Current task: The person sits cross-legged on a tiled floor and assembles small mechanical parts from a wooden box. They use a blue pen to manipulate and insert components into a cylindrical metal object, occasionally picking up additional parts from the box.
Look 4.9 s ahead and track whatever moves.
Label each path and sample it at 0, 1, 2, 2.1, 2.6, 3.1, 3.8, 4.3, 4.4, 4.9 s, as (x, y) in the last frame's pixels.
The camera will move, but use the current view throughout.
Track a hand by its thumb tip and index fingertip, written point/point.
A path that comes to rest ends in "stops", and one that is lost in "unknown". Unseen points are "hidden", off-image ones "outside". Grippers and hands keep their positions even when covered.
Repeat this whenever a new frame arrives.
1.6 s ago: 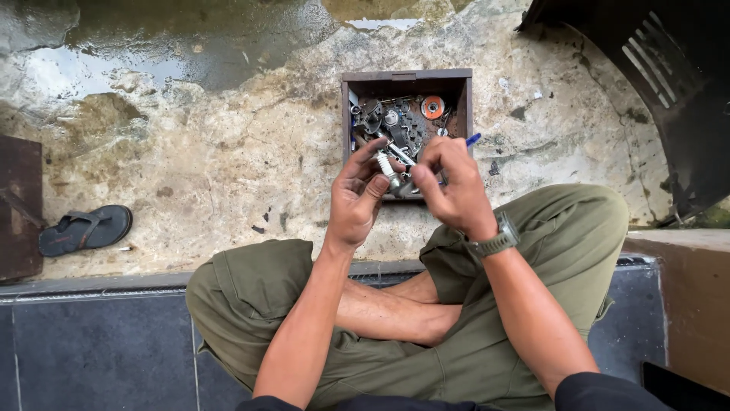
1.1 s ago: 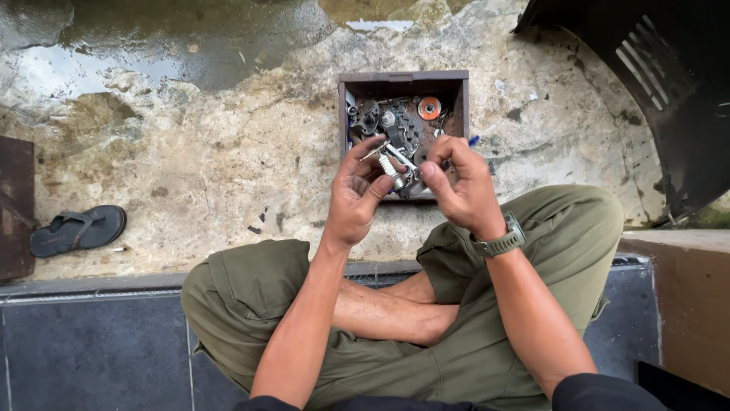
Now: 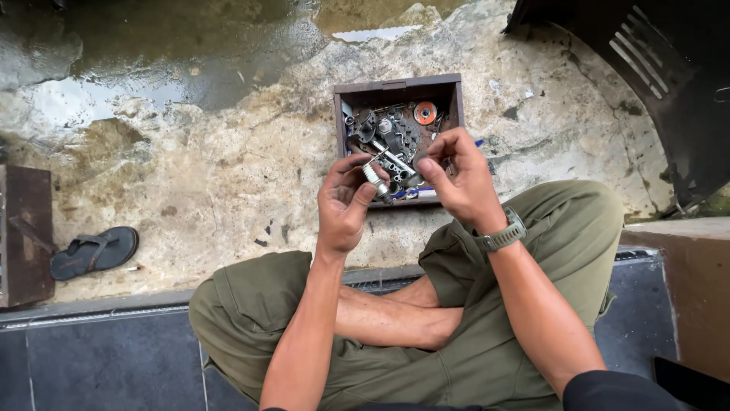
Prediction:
blue pen-like tool: (462, 154) hidden (442, 154) (450, 150) (442, 151) (453, 154) (451, 150) (438, 154) (450, 152) (444, 153)
left hand: (374, 184)/(368, 155) (376, 179)/(364, 162) (385, 177)/(388, 175) (378, 174)/(383, 175) (381, 173)/(386, 180) (373, 168)/(379, 178) (379, 170)/(380, 175) (387, 176)/(388, 173) stops
right hand: (424, 161)/(431, 152) (410, 168)/(420, 154) (395, 182)/(401, 164) (404, 164)/(409, 152) (397, 180)/(404, 160) (416, 159)/(417, 148) (421, 156)/(422, 147) (402, 171)/(406, 156) (413, 159)/(414, 148) (403, 176)/(407, 159)

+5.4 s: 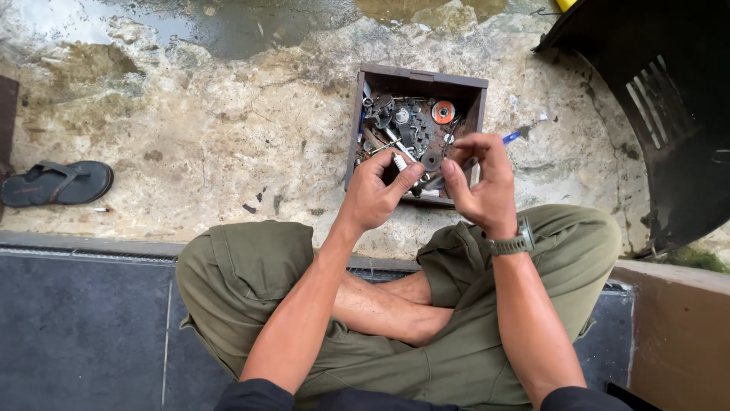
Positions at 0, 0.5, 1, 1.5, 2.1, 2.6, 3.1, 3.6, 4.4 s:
white and metal spark plug: (404, 167) (402, 168) (402, 170) (403, 169) (401, 170) (405, 166) (406, 163) (409, 168) (402, 186)
blue pen-like tool: (493, 146) (475, 151) (481, 152) (487, 152) (485, 153) (476, 154) hidden hidden (502, 179)
small gray piece of sandpaper: hidden hidden hidden hidden hidden hidden hidden (473, 168) (438, 172)
left hand: (422, 165)/(415, 170) (422, 165)/(414, 175) (415, 166)/(413, 174) (414, 167)/(414, 174) (414, 168)/(416, 169) (415, 169)/(420, 137) (416, 168)/(417, 138) (411, 168)/(398, 165) (396, 182)/(399, 164)
right hand: (447, 160)/(457, 141) (441, 163)/(442, 150) (452, 160)/(451, 150) (449, 151)/(448, 141) (447, 156)/(447, 143) (442, 160)/(438, 149) (468, 155)/(466, 145) (494, 142)/(488, 145) (454, 176)/(453, 166)

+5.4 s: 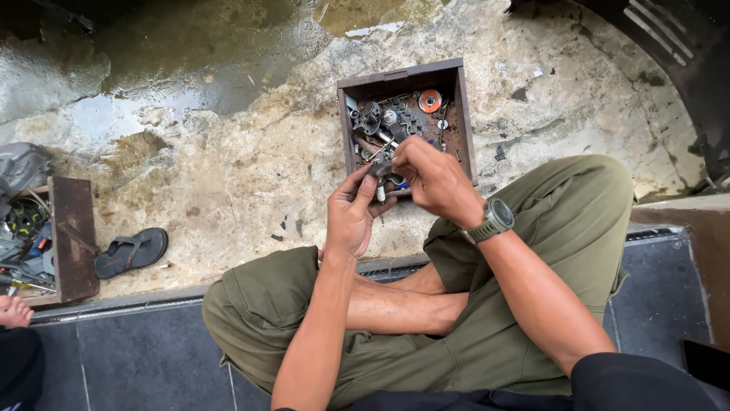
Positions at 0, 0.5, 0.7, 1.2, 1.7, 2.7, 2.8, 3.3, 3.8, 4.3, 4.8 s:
blue pen-like tool: (436, 141) (429, 133) (447, 132) hidden hidden (428, 131) (437, 132) (435, 134) (433, 136) (431, 138) (450, 131)
small gray piece of sandpaper: (383, 167) (381, 170) (395, 154) (384, 163) (379, 164) (383, 157) (382, 157) (386, 156) (389, 155) (379, 167) (399, 150)
right hand: (407, 165)/(400, 172) (406, 164)/(400, 174) (420, 149)/(413, 157) (406, 156)/(401, 164) (394, 158)/(398, 162) (399, 153)/(401, 154) (397, 156)/(400, 155) (399, 156)/(400, 155) (404, 152)/(405, 154) (395, 162)/(392, 166) (416, 146)/(415, 149)

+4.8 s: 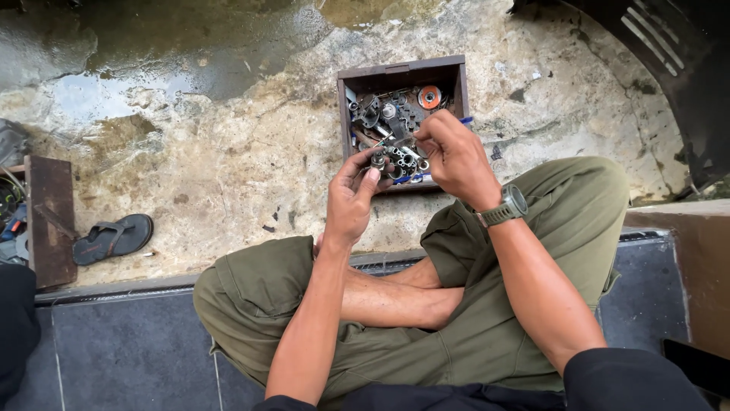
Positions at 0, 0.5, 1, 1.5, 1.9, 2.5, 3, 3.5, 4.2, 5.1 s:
blue pen-like tool: (456, 123) (445, 124) (442, 130) (441, 132) (440, 132) (439, 129) hidden hidden hidden hidden
small gray piece of sandpaper: (404, 140) (392, 151) (388, 157) (384, 156) (384, 155) (386, 156) (391, 153) (397, 149) stops
right hand: (422, 138)/(420, 141) (413, 145)/(408, 153) (406, 151)/(406, 160) (401, 155)/(406, 162) (404, 155)/(404, 164) (404, 151)/(402, 156) (414, 149)/(410, 158) (418, 146)/(417, 154) (420, 147)/(419, 152) (420, 146)/(415, 157)

